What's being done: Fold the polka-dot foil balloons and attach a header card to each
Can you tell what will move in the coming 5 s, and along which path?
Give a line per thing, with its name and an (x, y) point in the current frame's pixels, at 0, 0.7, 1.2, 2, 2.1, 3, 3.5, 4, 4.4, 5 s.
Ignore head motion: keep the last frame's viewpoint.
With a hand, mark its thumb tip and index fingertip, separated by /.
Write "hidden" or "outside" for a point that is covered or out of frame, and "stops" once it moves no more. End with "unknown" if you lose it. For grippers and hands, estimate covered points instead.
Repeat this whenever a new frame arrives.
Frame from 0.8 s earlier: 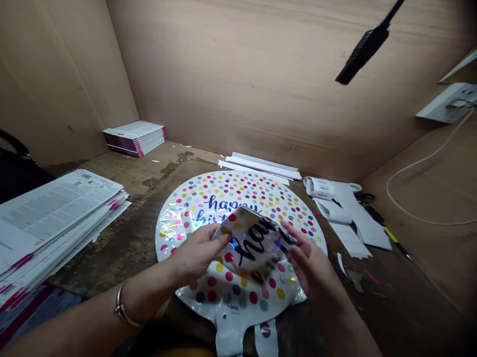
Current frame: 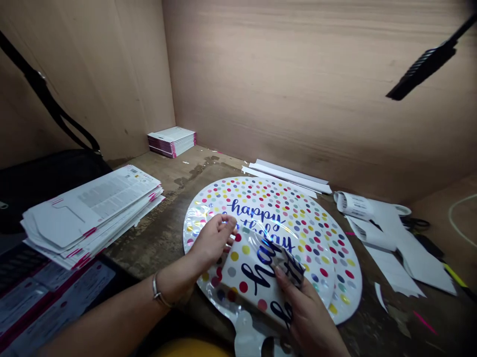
folded polka-dot foil balloon: (257, 278) (258, 273) (293, 271) (338, 269) (307, 270) (278, 254) (298, 274) hidden hidden hidden
white printed card sleeve: (97, 201) (97, 201) (99, 199) (241, 259) (247, 270) (241, 246) (252, 255) (252, 260) (253, 250) (264, 256)
left hand: (242, 226)/(236, 229) (225, 227)/(227, 225) (103, 191)/(89, 177) (216, 278)/(229, 243) (224, 286)/(253, 242) (251, 288)/(261, 225) (253, 292)/(270, 233) (252, 299)/(278, 241) (248, 276)/(275, 271) (248, 279)/(254, 260)
right hand: (279, 265)/(270, 254) (274, 284)/(271, 264) unknown

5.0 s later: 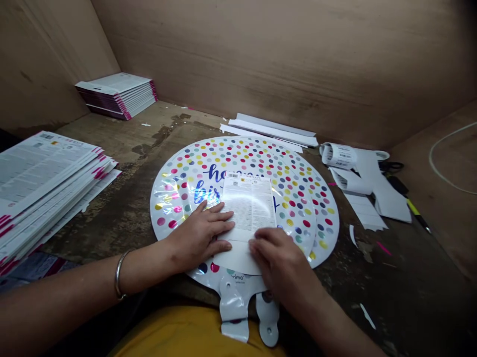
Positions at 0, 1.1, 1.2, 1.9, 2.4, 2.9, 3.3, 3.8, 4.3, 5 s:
white printed card sleeve: (246, 220) (240, 217) (240, 217) (240, 217) (239, 217) (246, 221) (252, 219) (257, 218) (259, 211) (264, 210)
left hand: (229, 246)/(235, 226) (232, 242)/(238, 224) (232, 243)/(238, 225) (232, 242)/(238, 225) (231, 241)/(238, 225) (231, 241)/(238, 224) (230, 239)/(238, 222) (239, 264)/(244, 241) (236, 235)/(233, 237) (248, 229)/(237, 196)
right hand: (254, 248)/(245, 245) (249, 243)/(241, 243) (249, 241)/(239, 237) (252, 244)/(245, 248) (240, 232)/(236, 238) (275, 228)/(267, 212) (338, 300)/(325, 285) (259, 259)/(256, 240) (264, 242)/(262, 247) (285, 220)/(290, 230)

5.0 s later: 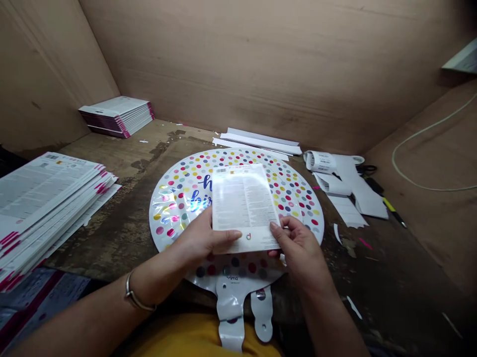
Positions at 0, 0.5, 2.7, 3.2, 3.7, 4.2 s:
white printed card sleeve: (243, 208) (241, 204) (120, 104) stops
left hand: (239, 231)/(229, 203) (242, 229)/(237, 214) (117, 105)/(112, 99) (211, 238)/(222, 231) (200, 283)/(220, 286) (208, 280)/(214, 285)
right hand: (271, 220)/(277, 230) (258, 242)/(258, 221) unknown

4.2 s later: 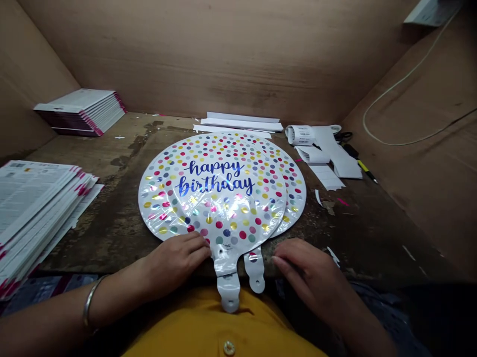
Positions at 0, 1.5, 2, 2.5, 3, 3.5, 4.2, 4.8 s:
round polka-dot foil balloon: (214, 190) (283, 93) (260, 127) (231, 172) (223, 185) (223, 184) (221, 174) (224, 172)
left hand: (203, 254)/(210, 258) (196, 199)/(198, 180) (197, 186)/(199, 162) (176, 185)/(156, 147) (166, 211)/(179, 210) (165, 198)/(176, 197) (166, 174)/(160, 181) (162, 172)/(158, 179)
right hand: (276, 263)/(273, 270) (351, 21)/(345, 47) unknown

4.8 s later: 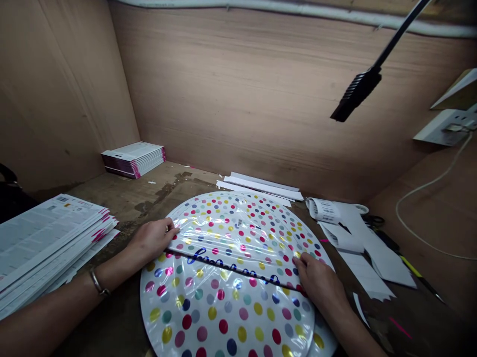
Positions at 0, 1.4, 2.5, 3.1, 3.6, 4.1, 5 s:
round polka-dot foil balloon: (238, 238) (231, 244) (244, 305) (224, 316) (219, 313) (225, 270) (221, 249)
left hand: (177, 228)/(171, 233) (165, 270)/(161, 242) unknown
right hand: (296, 257)/(298, 267) (271, 297)/(263, 272) outside/(254, 311) (295, 313)/(279, 304) (274, 309)/(256, 285) (266, 265)/(261, 268) (263, 255)/(263, 258)

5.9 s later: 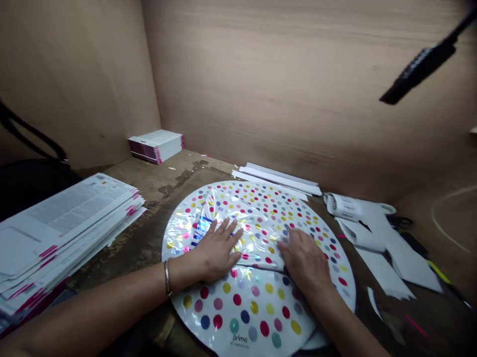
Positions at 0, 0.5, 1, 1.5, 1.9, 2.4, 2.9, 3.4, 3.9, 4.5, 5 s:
round polka-dot foil balloon: (250, 236) (247, 236) (243, 236) (239, 238) (238, 228) (266, 237) (250, 252) (250, 251) (254, 248) (268, 256) (269, 255)
left hand: (243, 256)/(245, 232) (246, 259)/(246, 234) (217, 233)/(223, 215) (213, 211)/(199, 201) (230, 205)/(224, 203) (231, 242)/(237, 235) (216, 255)/(219, 256) (218, 235)/(220, 230) (234, 236)/(243, 223) (248, 250)/(252, 228) (247, 252)/(253, 227)
right hand: (275, 243)/(279, 236) (275, 251)/(271, 233) (249, 255)/(245, 236) (248, 254)/(244, 236) (259, 241)/(266, 217) (308, 256)/(295, 250) (289, 286)/(280, 290) (280, 260)/(282, 271) (279, 256)/(280, 266) (294, 259)/(301, 246) (267, 242)/(271, 240)

